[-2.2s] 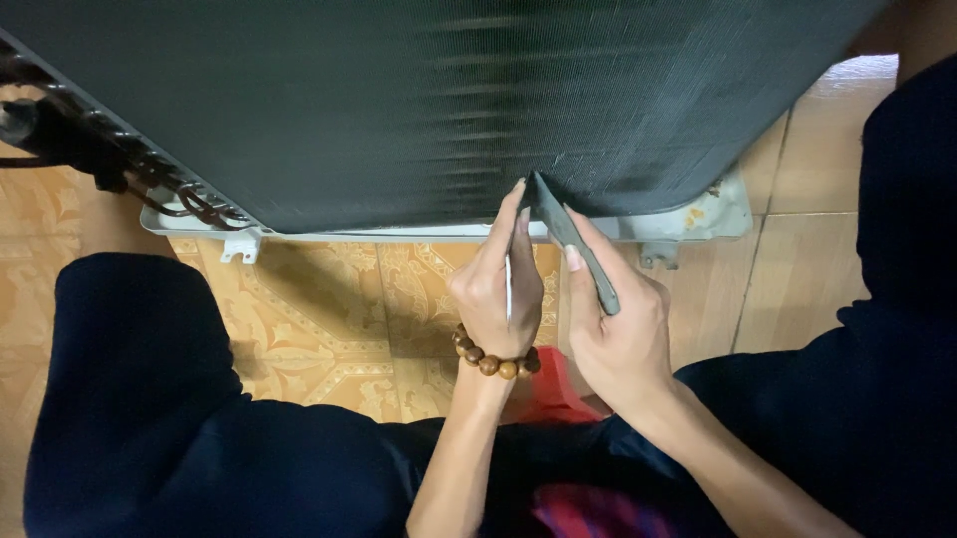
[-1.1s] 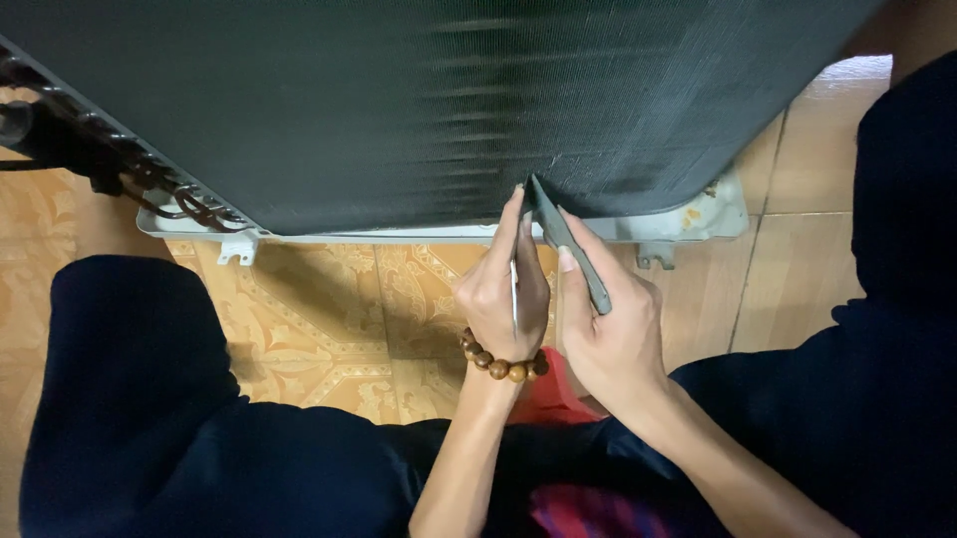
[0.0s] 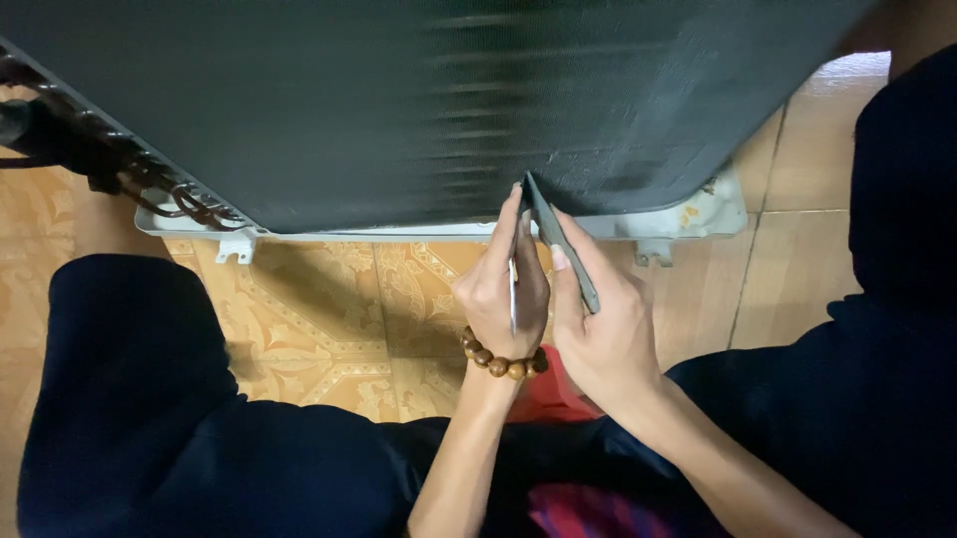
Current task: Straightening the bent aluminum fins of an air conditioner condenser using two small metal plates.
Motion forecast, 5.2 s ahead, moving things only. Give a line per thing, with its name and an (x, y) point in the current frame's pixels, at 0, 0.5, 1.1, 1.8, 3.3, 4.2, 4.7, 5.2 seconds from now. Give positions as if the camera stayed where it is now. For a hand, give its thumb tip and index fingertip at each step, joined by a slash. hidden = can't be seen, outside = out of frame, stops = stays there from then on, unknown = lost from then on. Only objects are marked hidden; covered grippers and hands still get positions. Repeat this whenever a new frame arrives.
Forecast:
metal plate with white and blue sticker: (514, 260) (509, 259) (507, 266) (430, 227) (468, 231) (499, 235) (506, 239) (509, 240)
plain grey metal plate: (561, 241) (558, 243) (561, 250) (596, 236) (630, 237) (616, 231) (608, 231) (603, 228)
left hand: (520, 225)/(519, 193) (516, 227)/(517, 192) (519, 224)/(515, 194) (474, 210)/(463, 197) (513, 214)/(499, 176) (538, 218)/(525, 178) (535, 209)/(532, 176) (537, 210)/(533, 177)
right hand: (551, 262)/(548, 210) (557, 265)/(544, 211) (555, 274)/(545, 220) (592, 262)/(595, 235) (611, 213)/(577, 183) (578, 214)/(586, 186) (573, 200)/(567, 195) (571, 200)/(565, 195)

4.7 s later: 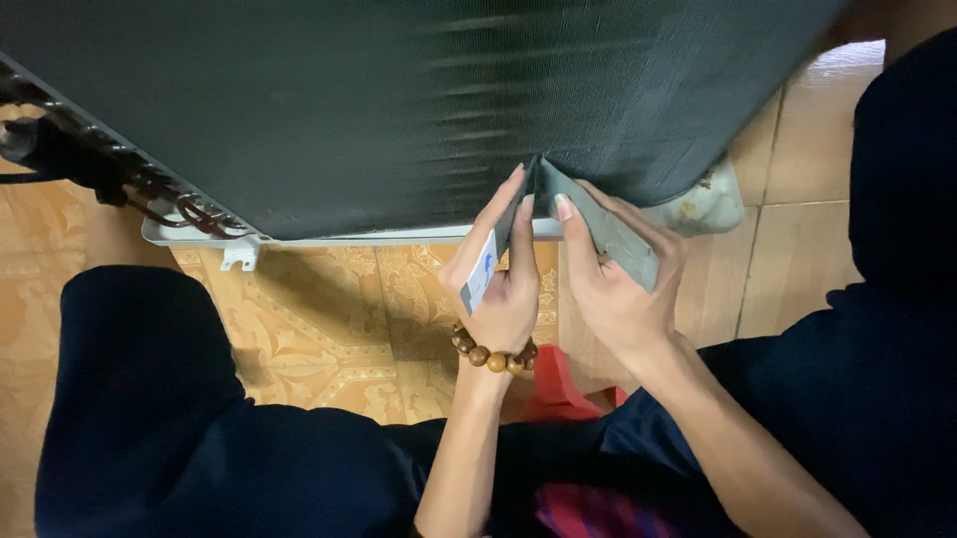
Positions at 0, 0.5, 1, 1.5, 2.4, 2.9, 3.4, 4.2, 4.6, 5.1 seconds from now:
metal plate with white and blue sticker: (499, 235) (502, 235) (506, 237) (503, 239) (509, 238) stops
right hand: (564, 193)/(558, 189) (563, 194)/(557, 190) (546, 188)/(558, 198) (554, 194)/(558, 186) (557, 192)/(558, 170) stops

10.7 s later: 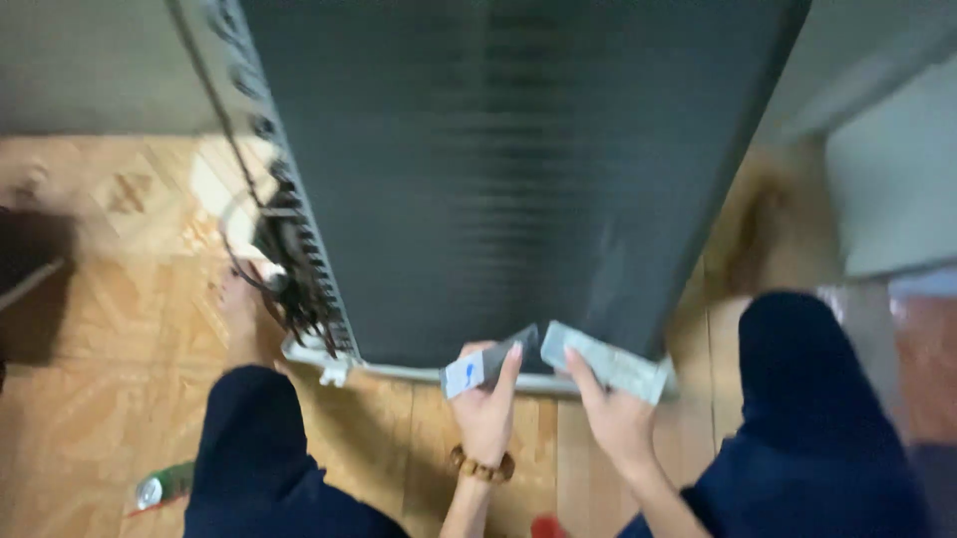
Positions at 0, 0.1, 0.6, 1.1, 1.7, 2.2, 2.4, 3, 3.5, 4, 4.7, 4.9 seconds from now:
metal plate with white and blue sticker: (489, 363) (482, 352) (438, 304) (382, 281) (396, 273) (402, 278) (416, 284) (445, 285) (454, 283) (464, 281) stops
plain grey metal plate: (604, 362) (609, 357) (653, 310) (613, 256) (577, 253) (563, 270) (554, 269) (524, 275) (523, 273) (524, 264) stops
left hand: (517, 357)/(506, 356) (511, 350)/(502, 342) (471, 313)/(473, 284) (407, 280)/(402, 248) (442, 294)/(411, 238) (430, 286)/(416, 243) (442, 294)/(433, 244) (466, 302)/(460, 256) (468, 298)/(465, 248) (475, 297)/(472, 249) stops
right hand: (571, 358)/(576, 350) (577, 354)/(580, 348) (623, 304)/(614, 282) (584, 260)/(573, 236) (541, 280)/(547, 227) (537, 285)/(549, 230) (528, 286)/(535, 229) (508, 297)/(499, 242) (508, 292)/(498, 238) (509, 287)/(501, 232) stops

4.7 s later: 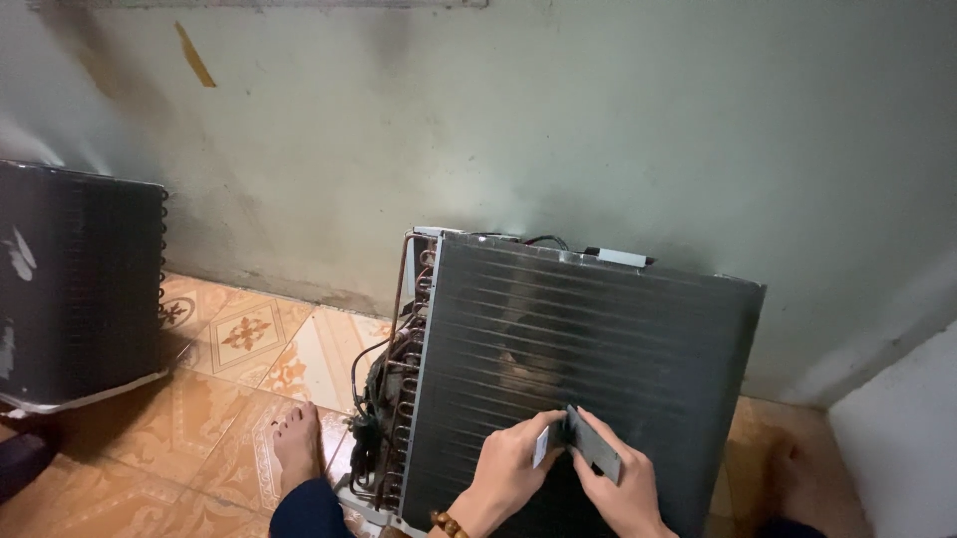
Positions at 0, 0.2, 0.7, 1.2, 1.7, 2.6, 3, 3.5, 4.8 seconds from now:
metal plate with white and blue sticker: (550, 439) (551, 438) (553, 434) (538, 428) (539, 434) (543, 437) (531, 428) (531, 430) (535, 436)
left hand: (555, 455)/(563, 414) (553, 456)/(562, 413) (556, 453)/(564, 411) (546, 443)/(552, 402) (545, 449)/(551, 408) (545, 451)/(552, 410) (537, 443)/(545, 402) stops
right hand: (581, 462)/(583, 410) (580, 463)/(583, 410) (578, 458)/(583, 407) (580, 453)/(582, 406) (571, 456)/(570, 407) (567, 456)/(568, 409) (571, 438)/(577, 409) stops

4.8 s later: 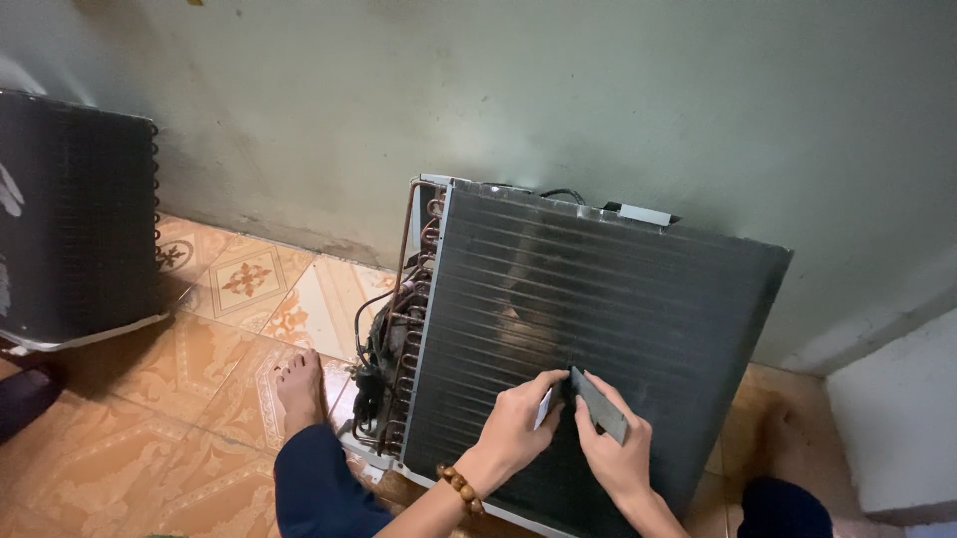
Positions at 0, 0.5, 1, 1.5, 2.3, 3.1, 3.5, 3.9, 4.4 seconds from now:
metal plate with white and blue sticker: (550, 402) (549, 403) (549, 402) (542, 392) (547, 295) (634, 298) (613, 310) stops
plain grey metal plate: (598, 405) (599, 404) (598, 404) (600, 406) (756, 337) (686, 319) (682, 304) (675, 307) (662, 310)
left hand: (554, 411)/(565, 374) (554, 412)/(564, 372) (554, 412)/(564, 372) (552, 404)/(558, 361) (560, 322)/(579, 269) (630, 329)/(636, 286) stops
right hand: (580, 407)/(589, 374) (581, 407)/(586, 374) (582, 406)/(587, 375) (584, 406)/(588, 378) (736, 345)/(731, 319) (665, 317)/(668, 295) (668, 302)/(666, 287) (664, 304)/(655, 294) (655, 293)/(655, 299)

